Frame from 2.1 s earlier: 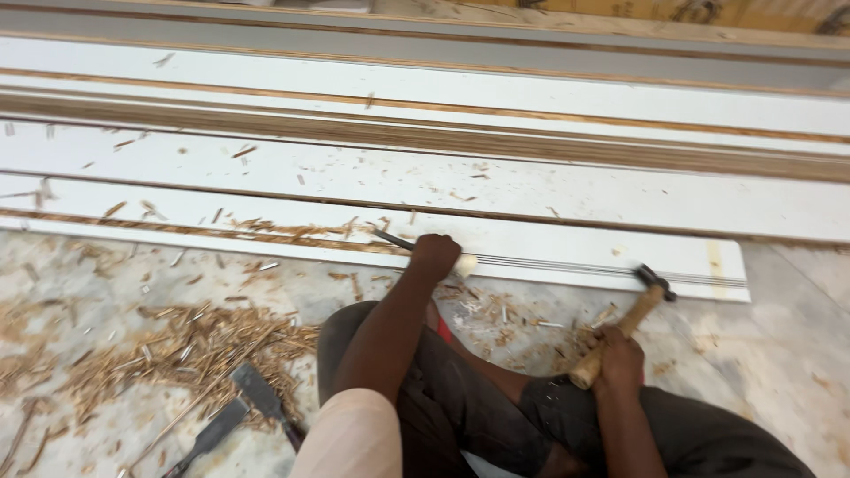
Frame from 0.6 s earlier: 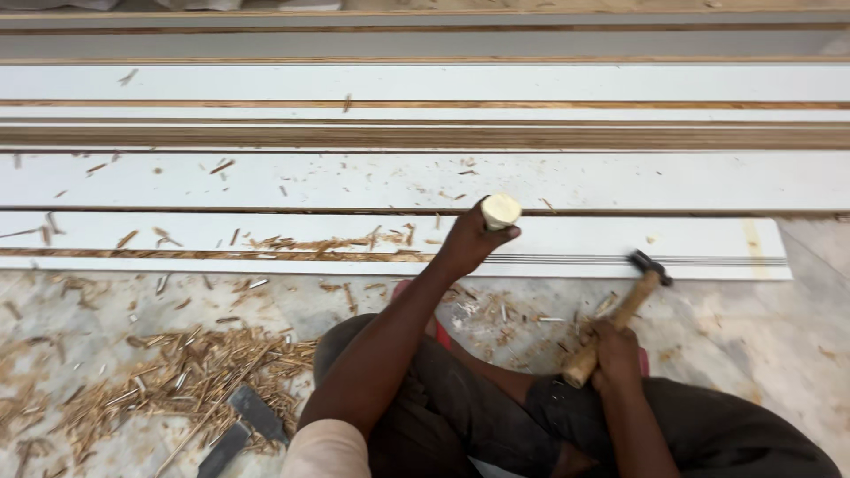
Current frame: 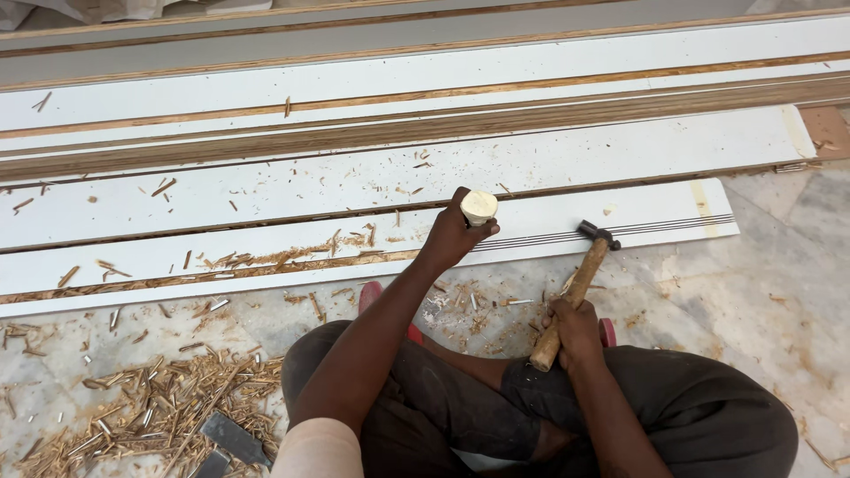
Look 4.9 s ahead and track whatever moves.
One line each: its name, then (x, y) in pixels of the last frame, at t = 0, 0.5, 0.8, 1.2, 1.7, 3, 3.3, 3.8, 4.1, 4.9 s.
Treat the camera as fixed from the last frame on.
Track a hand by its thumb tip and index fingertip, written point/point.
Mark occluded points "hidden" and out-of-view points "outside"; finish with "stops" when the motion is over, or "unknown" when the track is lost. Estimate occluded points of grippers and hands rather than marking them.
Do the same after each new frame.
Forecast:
chisel with white-capped handle: (475, 212) (487, 210) (494, 212) (496, 214) (495, 211) (495, 210) (497, 209) (493, 213) (491, 214) (501, 215)
ball-peen hammer with wooden handle: (575, 291) (573, 292) (573, 292) (570, 292) (569, 294) (566, 301) (596, 297) (691, 257) (567, 314) (741, 257)
left hand: (499, 226)/(480, 201) (500, 229)/(488, 222) (504, 231)/(491, 221) (504, 232)/(494, 221) (504, 228)/(492, 215) (501, 228)/(493, 214) stops
right hand: (552, 299)/(551, 308) (552, 303)/(555, 303) (550, 304)/(554, 301) (549, 303)/(553, 302) (548, 304)/(550, 304) (549, 306)/(550, 304) (574, 335)/(590, 302) (654, 338)/(693, 304) (547, 341)/(562, 318) (678, 318)/(701, 302)

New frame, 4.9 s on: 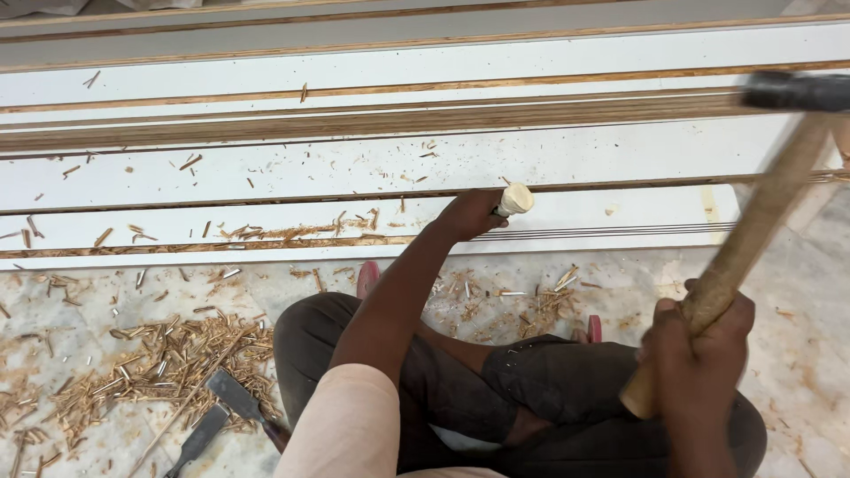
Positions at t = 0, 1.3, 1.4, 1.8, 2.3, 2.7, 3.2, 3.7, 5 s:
chisel with white-capped handle: (507, 204) (507, 211) (507, 214) (504, 213) (499, 221) (491, 226) (477, 227) (455, 207) (464, 215)
ball-peen hammer with wooden handle: (738, 250) (698, 270) (615, 292) (660, 282) (570, 305) (562, 310) (539, 313) (544, 299) (542, 302)
left hand: (506, 224)/(506, 205) (499, 234)/(501, 217) (501, 235)/(502, 217) (496, 237)/(500, 220) (485, 242)/(494, 221) (477, 245)/(486, 227) (466, 240)/(474, 226) (454, 227)/(453, 211) (461, 232)/(460, 212)
right hand: (670, 309)/(696, 295) (649, 310)/(662, 300) (580, 316)/(592, 305) (595, 317)/(602, 309) (547, 322)/(556, 316) (536, 327)/(542, 320) (521, 330)/(527, 327) (529, 309)/(536, 309) (525, 311)/(530, 313)

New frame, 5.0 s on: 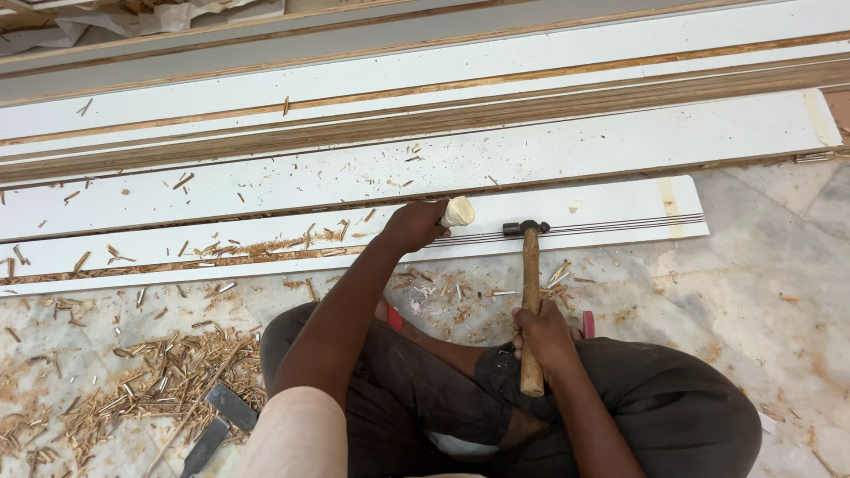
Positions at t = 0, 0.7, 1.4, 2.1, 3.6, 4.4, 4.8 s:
chisel with white-capped handle: (452, 216) (452, 222) (389, 221) (421, 207) (435, 210) (464, 213) (407, 223)
ball-peen hammer with wooden handle: (531, 300) (519, 309) (518, 295) (527, 300) (522, 276) (571, 281) (509, 315)
left hand: (450, 234)/(448, 214) (446, 236)/(447, 221) (385, 233)/(384, 219) (432, 220)/(427, 204) (442, 227)/(434, 210) (461, 232)/(457, 214) (400, 237)/(400, 225)
right hand: (514, 310)/(520, 312) (502, 324)/(512, 314) (503, 316)/(507, 313) (510, 311)/(521, 312) (500, 321)/(519, 295) (536, 312)/(549, 301) (495, 335)/(498, 326)

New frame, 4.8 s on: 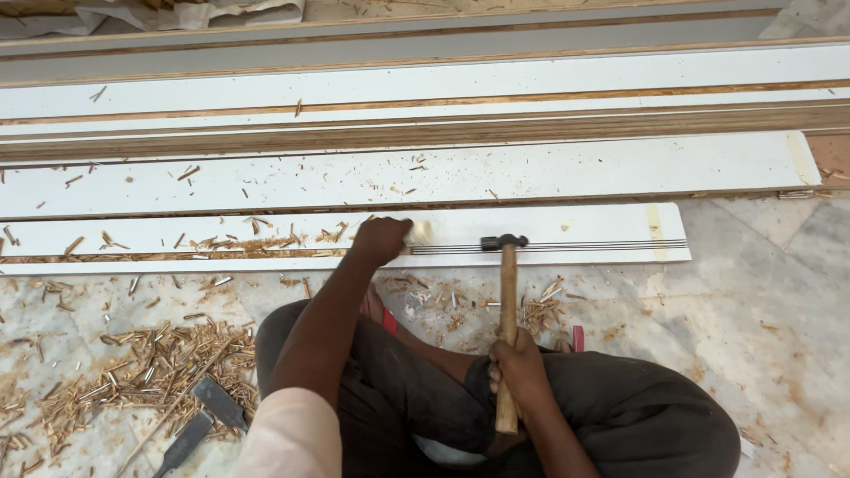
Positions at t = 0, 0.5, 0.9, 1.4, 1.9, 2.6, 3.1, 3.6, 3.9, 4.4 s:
chisel with white-capped handle: (410, 234) (425, 209) (450, 215) (455, 215) (457, 206) (456, 208) (459, 211) (467, 225) (464, 227) (465, 236)
ball-peen hammer with wooden handle: (507, 327) (510, 328) (507, 328) (506, 327) (531, 306) (714, 250) (700, 257) (635, 284) (575, 295) (548, 310)
left hand: (402, 246)/(403, 234) (436, 224)/(432, 211) (456, 230)/(449, 214) (458, 230)/(454, 212) (460, 223)/(458, 206) (459, 224)/(454, 209) (458, 229)/(454, 214) (466, 240)/(466, 220) (461, 241)/(459, 227) (454, 248)/(458, 237)
right hand: (492, 345)/(495, 337) (494, 338)/(500, 339) (491, 338)/(497, 338) (490, 338)/(497, 338) (510, 328)/(519, 318) (620, 283)/(660, 270) (623, 299)/(651, 278) (571, 320)/(587, 310) (557, 327)/(561, 312) (527, 333)/(530, 320)

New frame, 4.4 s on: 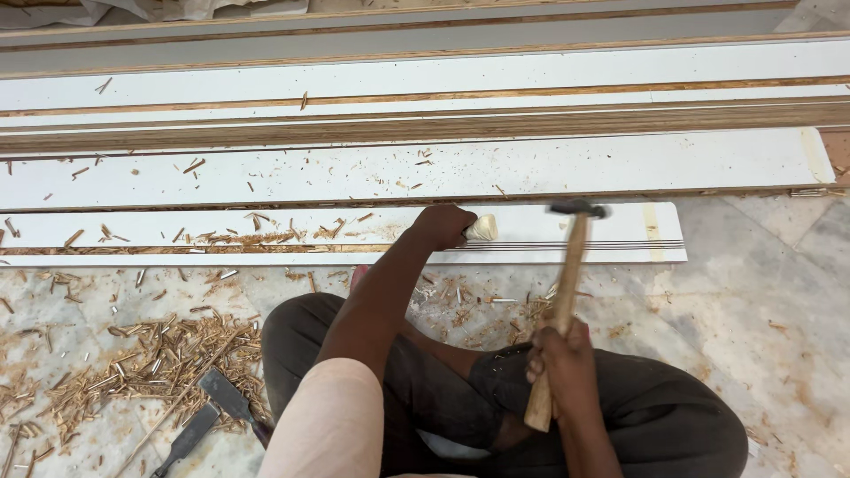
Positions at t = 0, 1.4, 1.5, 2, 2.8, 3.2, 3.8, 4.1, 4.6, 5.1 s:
chisel with white-capped handle: (473, 230) (422, 209) (421, 210) (419, 209) (420, 218) (432, 219) (466, 217) (470, 232) (409, 227) (441, 213)
ball-peen hammer with wooden handle: (562, 308) (522, 321) (521, 321) (523, 320) (483, 303) (494, 303) (582, 283) (552, 307) (504, 321) (511, 320)
left hand: (462, 242)/(466, 231) (431, 220)/(424, 213) (431, 222)/(423, 213) (430, 222)/(421, 213) (433, 231)/(427, 206) (442, 236)/(435, 210) (463, 233)/(457, 218) (460, 241)/(459, 231) (402, 238)/(400, 228) (442, 227)/(436, 212)
right hand: (540, 332)/(543, 318) (505, 332)/(508, 328) (504, 333)/(507, 328) (505, 331)/(509, 329) (480, 338)/(494, 318) (489, 337)/(504, 309) (550, 320)/(561, 304) (533, 329)/(536, 314) (493, 341)/(494, 331) (495, 332)/(502, 332)

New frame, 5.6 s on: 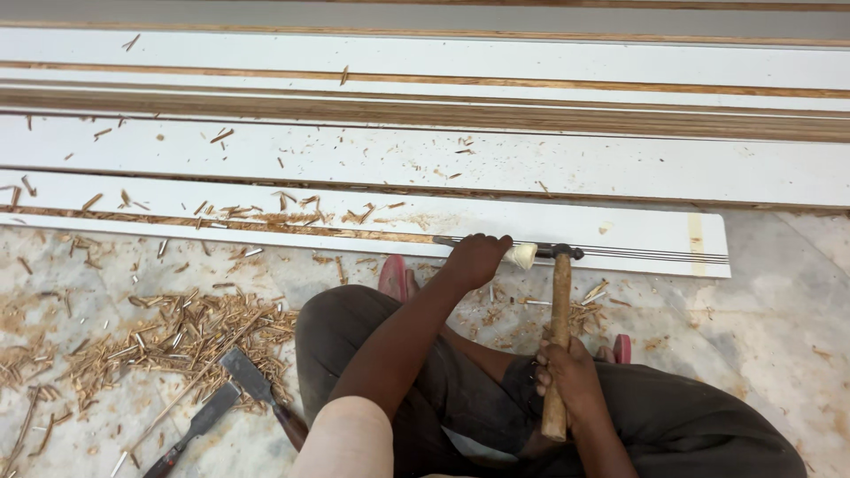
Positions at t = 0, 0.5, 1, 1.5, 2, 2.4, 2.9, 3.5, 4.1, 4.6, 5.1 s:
chisel with white-capped handle: (497, 248) (469, 239) (458, 238) (438, 230) (427, 227) (411, 217) (476, 211) (502, 213) (513, 214) (524, 215) (529, 217)
ball-peen hammer with wooden handle: (559, 333) (561, 331) (560, 333) (556, 330) (498, 321) (504, 334) (560, 341) (555, 339) (558, 335) (597, 326) (584, 343)
left hand: (491, 257)/(502, 246) (470, 245)/(475, 235) (456, 238)/(465, 231) (433, 224)/(439, 220) (416, 227)/(427, 220) (406, 215)/(413, 204) (489, 221)/(487, 211) (509, 228)/(505, 213) (518, 232)/(510, 218) (523, 235)/(520, 218) (530, 236)/(526, 216)
right hand: (544, 341)/(542, 339) (546, 343)/(544, 338) (546, 343)/(544, 341) (536, 343)/(536, 338) (474, 345)/(482, 335) (490, 357)/(490, 343) (542, 352)/(543, 348) (536, 348)/(540, 350) (537, 348)/(542, 348) (568, 357)/(579, 337) (562, 369)/(568, 356)

